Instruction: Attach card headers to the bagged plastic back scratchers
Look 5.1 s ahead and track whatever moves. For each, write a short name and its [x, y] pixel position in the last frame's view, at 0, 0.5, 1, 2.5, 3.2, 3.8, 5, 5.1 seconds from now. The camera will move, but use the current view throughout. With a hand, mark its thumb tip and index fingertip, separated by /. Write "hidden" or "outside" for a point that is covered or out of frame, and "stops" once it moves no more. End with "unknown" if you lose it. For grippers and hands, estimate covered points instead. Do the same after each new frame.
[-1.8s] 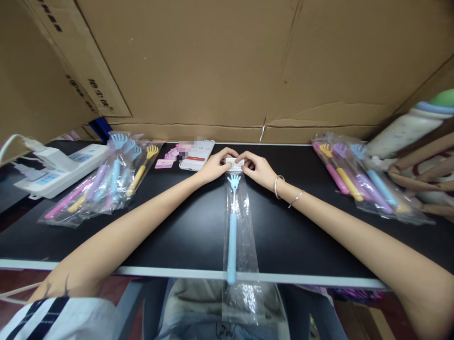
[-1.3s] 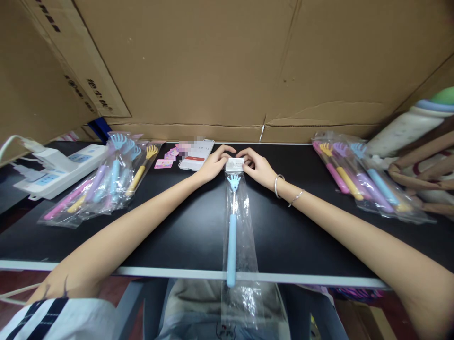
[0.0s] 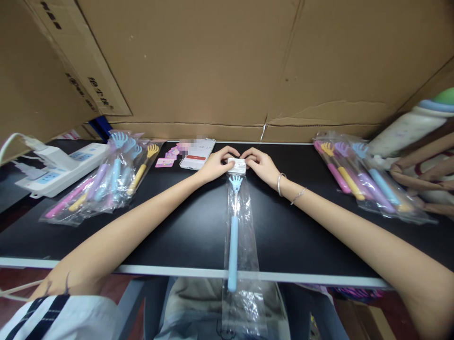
bagged blue back scratcher: [235, 235] [235, 235] [235, 235] [235, 227] [225, 227] [234, 224] [241, 217] [241, 216]
pink and white header card: [237, 166] [237, 166] [237, 163] [240, 162] [234, 161] [238, 156] stops
left hand: [232, 165]/[238, 157] [235, 164]/[238, 156] [238, 167]/[239, 157] [239, 160]/[237, 159] [239, 165]/[234, 158] [233, 153]/[236, 157] stops
right hand: [246, 162]/[242, 161] [241, 166]/[241, 160] [239, 167]/[241, 161] [241, 161]/[243, 156] [240, 158]/[240, 157] [245, 158]/[246, 152] [247, 154]/[250, 153] [247, 154]/[249, 154]

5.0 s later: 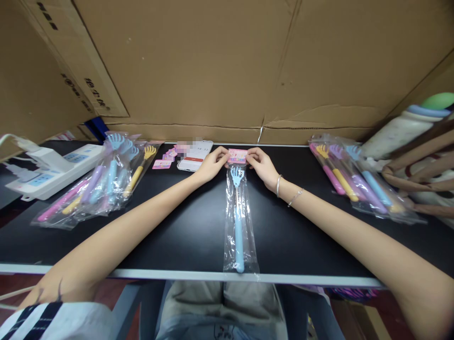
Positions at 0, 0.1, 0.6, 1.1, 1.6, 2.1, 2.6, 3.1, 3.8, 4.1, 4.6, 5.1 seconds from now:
bagged blue back scratcher: [238, 218] [238, 218] [238, 219] [239, 219] [238, 219] [238, 220] [238, 220] [238, 221] [242, 209] [245, 207] [237, 195] [202, 161]
pink and white header card: [238, 157] [237, 157] [238, 157] [238, 158] [237, 157] [237, 158] [236, 158] [237, 159] [249, 148] [251, 148] [247, 140] [225, 97]
left hand: [230, 155]/[229, 158] [230, 155]/[228, 158] [229, 154]/[228, 158] [230, 154]/[227, 159] [229, 154]/[228, 158] [228, 155]/[228, 158] [225, 157]/[229, 158] [230, 153]/[230, 157] [246, 173]/[234, 180] [249, 183]/[240, 186] [244, 172]/[239, 181] [213, 139]/[209, 146]
right hand: [244, 156]/[247, 155] [244, 156]/[247, 156] [245, 156]/[247, 155] [245, 156]/[247, 155] [244, 157]/[247, 155] [244, 157]/[246, 156] [243, 158]/[245, 157] [243, 158]/[245, 158] [256, 146]/[258, 148] [257, 146]/[259, 147] [262, 140]/[257, 148] [255, 149]/[251, 154]

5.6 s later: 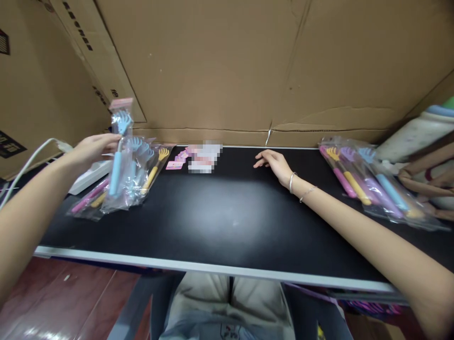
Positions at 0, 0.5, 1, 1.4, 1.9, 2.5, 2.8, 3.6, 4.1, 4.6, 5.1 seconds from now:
bagged blue back scratcher: [118, 155] [114, 175] [112, 178] [113, 173] stops
pink and white header card: [122, 104] [128, 135] hidden hidden hidden hidden hidden hidden hidden hidden hidden
bagged purple back scratcher: [371, 183] [371, 183] [371, 183] [371, 183] [371, 183] [371, 183] [371, 183] [373, 180] [340, 182] [300, 185] [286, 180]
left hand: [127, 138]/[123, 146] [125, 160]/[117, 159] [129, 160]/[117, 156] [171, 151]/[172, 147] [241, 171]/[241, 170] [240, 171]/[243, 170] [240, 171]/[244, 170] [240, 171]/[244, 170] [240, 170]/[244, 171] [240, 170]/[244, 171] [242, 170]/[248, 167]
right hand: [262, 152]/[256, 159] [259, 153]/[255, 159] [258, 157]/[253, 161] [256, 159]/[251, 163] [251, 167]/[248, 171] [251, 169]/[248, 171] [256, 169]/[252, 169] [343, 156]/[354, 154] unknown

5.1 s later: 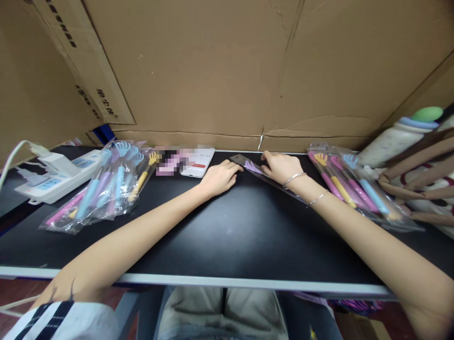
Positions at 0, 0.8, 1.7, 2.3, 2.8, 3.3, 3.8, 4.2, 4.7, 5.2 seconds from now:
bagged purple back scratcher: [279, 186] [260, 199] [223, 199] [240, 229] [240, 231] [239, 230] [240, 231] stops
left hand: [235, 175]/[241, 172] [234, 176]/[241, 166] [240, 175]/[241, 171] [241, 176]/[246, 177] [239, 176]/[239, 167] [239, 176]/[239, 170] [240, 176]/[240, 171] [235, 167]/[238, 165] [233, 160]/[234, 163] [233, 164]/[234, 160]
right hand: [263, 166]/[263, 162] [250, 179]/[248, 173] [246, 177]/[243, 176] [245, 173]/[242, 172] [244, 174]/[240, 168] [246, 173]/[239, 172] [245, 170]/[245, 172] [247, 161]/[246, 163] [245, 161]/[242, 162] [243, 165]/[242, 166]

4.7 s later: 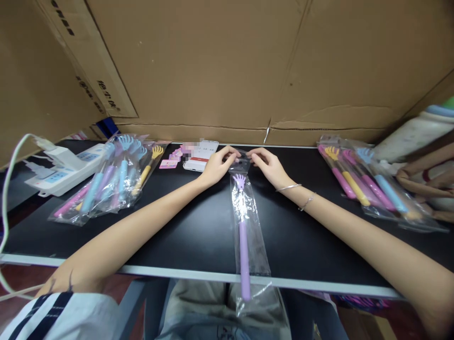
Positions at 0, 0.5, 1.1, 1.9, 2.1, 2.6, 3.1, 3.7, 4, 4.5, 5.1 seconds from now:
pink and white header card: [178, 153] [178, 153] [178, 153] [178, 153] [178, 153] [178, 153] [177, 150] [174, 144] [224, 147] [248, 161] [248, 164]
left hand: [237, 154]/[239, 157] [237, 158]/[238, 154] [240, 162]/[241, 155] [173, 167]/[172, 157] [173, 167]/[172, 158] [183, 162]/[178, 153] [181, 162]/[175, 149] [176, 143]/[172, 143] [218, 146]/[216, 145] [241, 158]/[240, 157] [243, 162]/[242, 161]
right hand: [250, 154]/[247, 156] [248, 159]/[247, 160] [248, 161]/[250, 158] [251, 156]/[251, 157] [251, 156]/[251, 158] [251, 156]/[251, 158] [251, 157]/[252, 158] [253, 155]/[253, 158] [253, 156]/[254, 156] [253, 158]/[257, 157] [253, 156]/[248, 162]

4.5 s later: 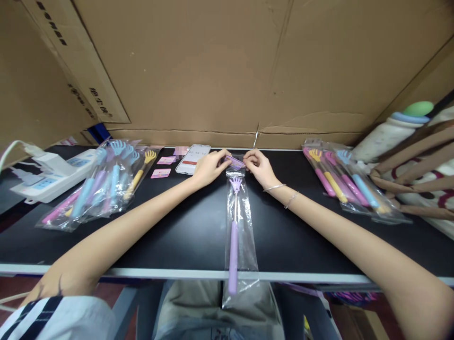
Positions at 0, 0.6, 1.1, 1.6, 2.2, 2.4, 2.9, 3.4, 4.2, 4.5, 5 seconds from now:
pink and white header card: [236, 163] [237, 166] [238, 163] [238, 163] [239, 163] [240, 162] [242, 161] [247, 154] [237, 162] [237, 156] [234, 155]
left hand: [231, 161]/[230, 160] [233, 164]/[232, 163] [228, 157]/[231, 161] [232, 167]/[233, 166] [231, 170]/[230, 167] [230, 169]/[229, 166] [230, 168]/[230, 167] stops
right hand: [242, 161]/[246, 159] [242, 159]/[238, 164] [237, 163]/[240, 163] [237, 162]/[240, 162] [239, 162]/[242, 162] [240, 162]/[243, 160] [245, 160]/[242, 158] [254, 157]/[248, 152] [241, 161]/[237, 160] [239, 153]/[239, 146] [236, 151]/[230, 145]

